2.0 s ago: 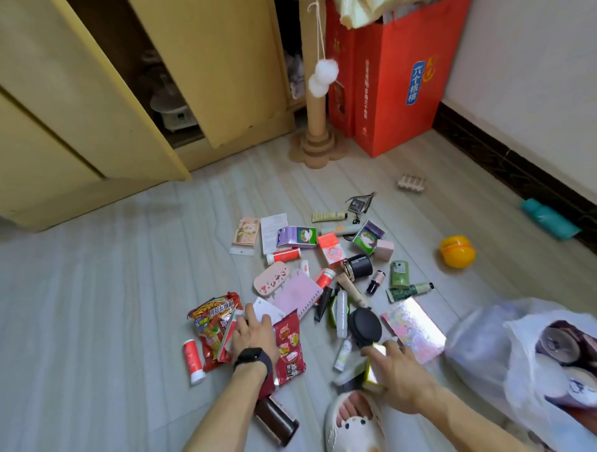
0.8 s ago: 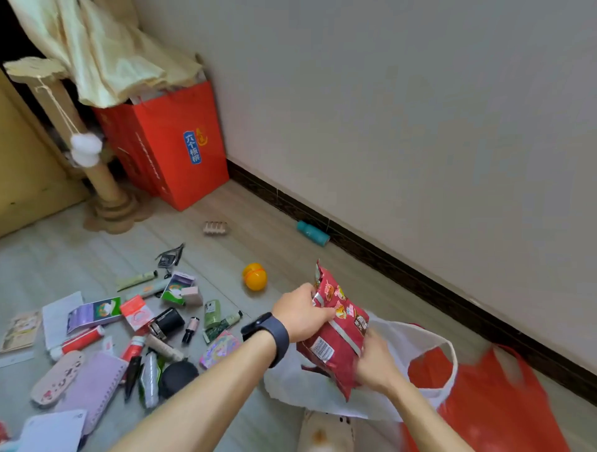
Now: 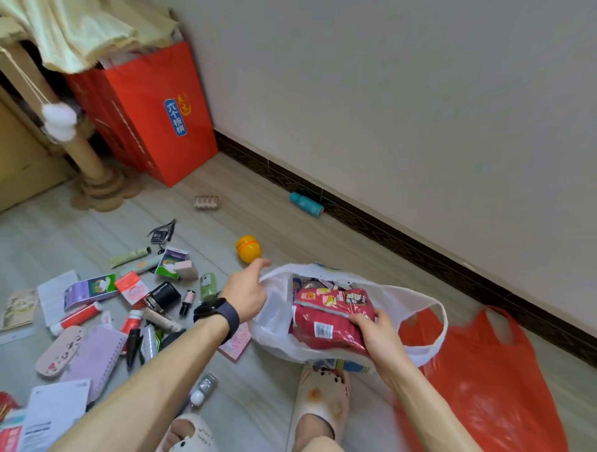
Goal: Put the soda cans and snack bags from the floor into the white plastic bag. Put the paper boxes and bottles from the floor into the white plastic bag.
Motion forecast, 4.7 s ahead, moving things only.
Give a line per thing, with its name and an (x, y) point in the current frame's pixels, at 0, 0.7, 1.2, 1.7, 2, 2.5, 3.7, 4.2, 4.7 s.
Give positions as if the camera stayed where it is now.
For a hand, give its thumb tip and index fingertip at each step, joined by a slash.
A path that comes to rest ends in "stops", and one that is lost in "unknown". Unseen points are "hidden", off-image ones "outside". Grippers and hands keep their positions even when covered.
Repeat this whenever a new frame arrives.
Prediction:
white plastic bag: (331, 322) (321, 311) (321, 311) (321, 311) (321, 311) (321, 311) (321, 311) (321, 311) (314, 303)
dark red snack bag: (331, 317) (305, 298) stops
red and orange snack bag: (6, 404) (6, 404) (6, 404) (6, 404) (6, 404) outside (300, 232) (332, 294) (321, 301)
brown bottle with black cap: outside outside outside outside outside outside (386, 243) (381, 281) (291, 319)
left hand: (259, 280)/(269, 260) (294, 292)/(301, 251) (80, 289)/(84, 232) outside outside outside (256, 199)/(245, 203) (324, 299)/(313, 290) (262, 375)/(263, 379)
right hand: (347, 314)/(355, 311) (353, 317)/(348, 289) (176, 256)/(154, 228) (38, 379)/(21, 354) (90, 424)/(80, 404) outside/(93, 432) (383, 237)/(383, 235) (374, 273)/(377, 274) (277, 340)/(286, 310)

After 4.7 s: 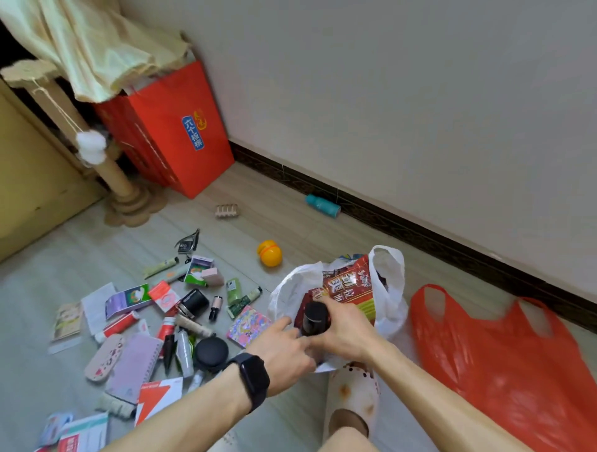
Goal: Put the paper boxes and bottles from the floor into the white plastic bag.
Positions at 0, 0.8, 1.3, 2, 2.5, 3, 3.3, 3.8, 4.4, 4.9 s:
white plastic bag: (338, 303) (333, 326) (344, 309) (353, 302) (361, 317) (359, 303) stops
brown bottle with black cap: (315, 319) (314, 345) hidden hidden hidden hidden hidden hidden hidden hidden
white box with red triangle: (159, 399) (159, 399) (159, 399) (159, 399) (159, 399) (159, 399) (159, 399) (173, 413) (137, 356) (248, 258)
shiny pink patterned box: (248, 327) (248, 327) (248, 327) (248, 327) (248, 327) (248, 327) (248, 327) (243, 323) (220, 323) (314, 286)
left hand: (291, 374)/(292, 378) (293, 308)/(310, 268) (293, 227)/(287, 244) (321, 302)/(323, 296) (308, 327)/(326, 270) (183, 297)/(190, 250) (119, 383)/(114, 341) (160, 409)/(139, 381) (126, 352)/(117, 312) (239, 254)/(237, 205)
right hand: (303, 340)/(310, 310) (355, 304)/(373, 271) (439, 239)/(451, 253) (362, 306)/(355, 295) (414, 342)/(405, 274) (253, 317)/(230, 275) (211, 355)/(191, 333) (230, 348)/(237, 317) (194, 332)/(212, 327) (311, 296)/(315, 255)

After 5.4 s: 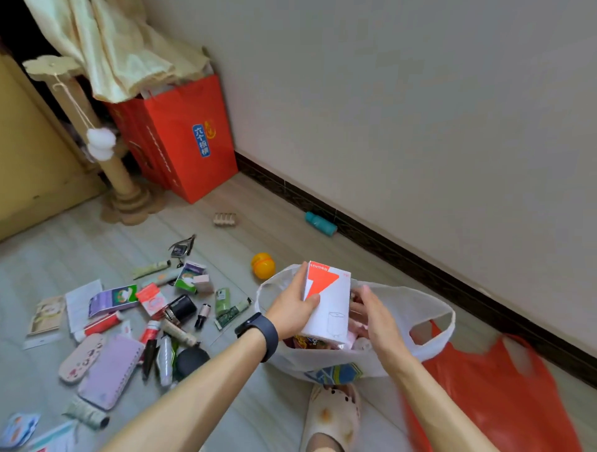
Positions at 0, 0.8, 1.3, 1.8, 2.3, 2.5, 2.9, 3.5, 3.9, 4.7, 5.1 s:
white plastic bag: (354, 336) (354, 336) (354, 336) (354, 336) (354, 336) (354, 336) (354, 336) (354, 336) (354, 336) (342, 328) (332, 326)
white box with red triangle: (326, 302) (331, 321) stops
red, white and teal medicine box: (51, 441) (51, 441) (51, 441) (51, 441) (51, 441) (47, 450) (47, 449) (165, 290) (329, 301) (335, 293) (335, 293)
lilac spiral notebook: (110, 370) (110, 370) (110, 370) (110, 370) (110, 370) (100, 373) (105, 338) (351, 270) (384, 302) (384, 328) (384, 328)
left hand: (317, 291)/(307, 259) (269, 322)/(278, 275) (78, 370)/(76, 319) outside/(32, 429) (81, 445)/(34, 440) (82, 450)/(33, 443) outside/(42, 430) (164, 326)/(170, 257) (323, 332)/(344, 276) (286, 298)/(284, 306) (286, 276)/(281, 291)
right hand: (354, 292)/(343, 291) (312, 321)/(306, 300) (155, 319)/(140, 297) (148, 385)/(138, 376) (114, 371)/(124, 334) (112, 372)/(124, 334) (118, 325)/(126, 314) (372, 264)/(376, 262) (397, 294)/(403, 295) (422, 325)/(416, 331) (399, 293)/(403, 310)

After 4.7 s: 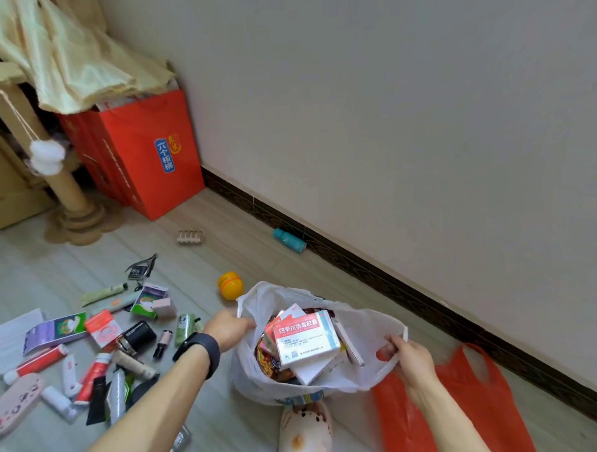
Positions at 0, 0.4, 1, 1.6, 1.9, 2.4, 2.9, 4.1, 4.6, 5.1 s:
white plastic bag: (312, 347) (301, 344) (308, 338) (309, 336) (309, 336) (309, 336) (309, 336) (302, 348) (294, 356) (308, 392)
yellow and white paper box: hidden (333, 354) (333, 354) (333, 354) (333, 354) (333, 354) (333, 354) (333, 354) (324, 359) (315, 364)
red and orange snack bag: (267, 359) (267, 359) (267, 359) (267, 359) (267, 359) (267, 359) (267, 359) (267, 359) (267, 359) (268, 347)
white box with red triangle: (306, 365) (306, 365) (306, 365) (306, 365) (306, 365) (306, 365) (306, 365) (306, 365) (306, 365) (296, 341)
red, white and teal medicine box: (306, 337) (306, 337) (306, 337) (306, 337) (306, 337) (306, 337) (306, 337) (306, 337) (306, 337) (299, 301)
pale cream tube: outside outside outside outside (16, 451) (32, 414) (237, 255) hidden hidden hidden
round black case: (142, 391) (142, 391) (142, 391) (142, 391) (138, 401) (112, 396) (298, 301) (302, 401) (291, 373) (284, 352)
left hand: (254, 321)/(251, 329) (252, 298)/(247, 314) (256, 308)/(230, 268) (56, 386)/(45, 380) (39, 450)/(13, 431) (45, 430)/(49, 398) (228, 285)/(245, 241) (248, 318)/(246, 331) (258, 269)/(272, 279) (285, 275)/(287, 283)
right hand: (389, 340)/(383, 347) (365, 311)/(369, 328) (358, 318)/(385, 291) (131, 343)/(112, 326) (132, 414)/(130, 367) (101, 426)/(116, 378) (287, 317)/(295, 266) (376, 324)/(365, 337) (303, 273)/(289, 277) (290, 276)/(287, 286)

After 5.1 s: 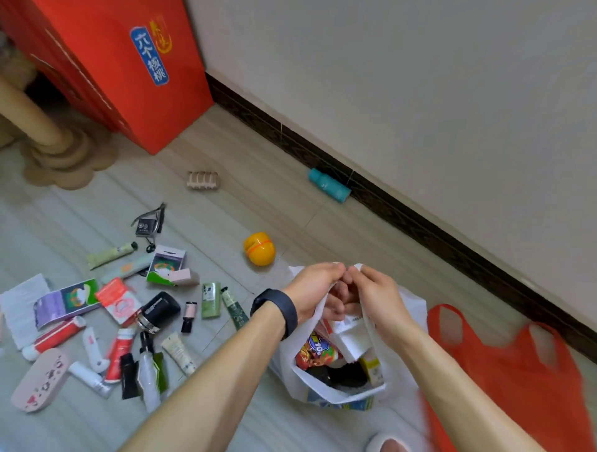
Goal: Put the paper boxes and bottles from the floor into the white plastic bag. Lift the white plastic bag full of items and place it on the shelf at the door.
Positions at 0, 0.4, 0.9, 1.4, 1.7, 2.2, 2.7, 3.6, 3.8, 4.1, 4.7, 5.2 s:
white plastic bag: (347, 359) (346, 335) outside hidden hidden hidden hidden hidden hidden hidden hidden hidden
red and orange snack bag: (317, 349) (328, 335) hidden hidden hidden hidden hidden hidden hidden hidden hidden hidden
white box with red triangle: (349, 339) (365, 320) hidden hidden hidden hidden hidden hidden hidden hidden hidden hidden
red, white and teal medicine box: (363, 297) (367, 281) hidden hidden hidden hidden hidden hidden hidden hidden hidden hidden
round black case: (343, 375) (355, 366) hidden hidden hidden hidden hidden hidden hidden hidden hidden hidden
left hand: (342, 267)/(348, 283) (300, 316)/(327, 317) unknown
right hand: (348, 267)/(345, 284) (415, 306)/(402, 333) unknown

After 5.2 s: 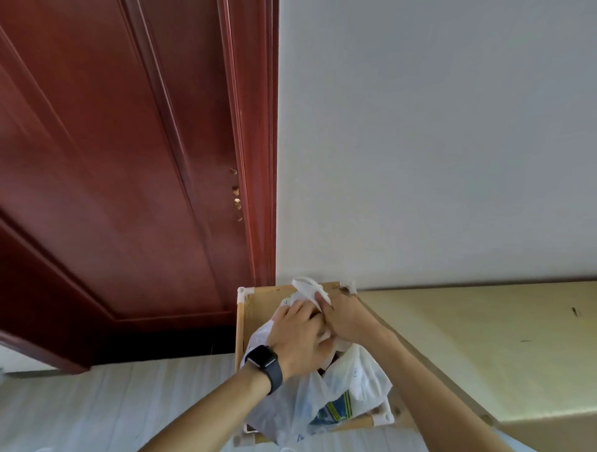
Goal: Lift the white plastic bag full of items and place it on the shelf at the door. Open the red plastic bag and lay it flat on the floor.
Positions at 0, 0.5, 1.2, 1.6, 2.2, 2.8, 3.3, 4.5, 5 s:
white plastic bag: (317, 373) (307, 371) (321, 370) (309, 362) (319, 364) (315, 365) (304, 365) hidden hidden
left hand: (334, 335)/(324, 328) (311, 280)/(303, 302) (305, 325)/(273, 341) (270, 333)/(253, 360) (274, 351)/(275, 319) (321, 332)/(313, 296) (310, 334)/(311, 305) unknown
right hand: (319, 294)/(324, 308) (322, 315)/(332, 290) (359, 322)/(381, 325) (353, 330)/(347, 326) (366, 332)/(361, 320) (342, 325)/(338, 302) (341, 328)/(337, 309) unknown

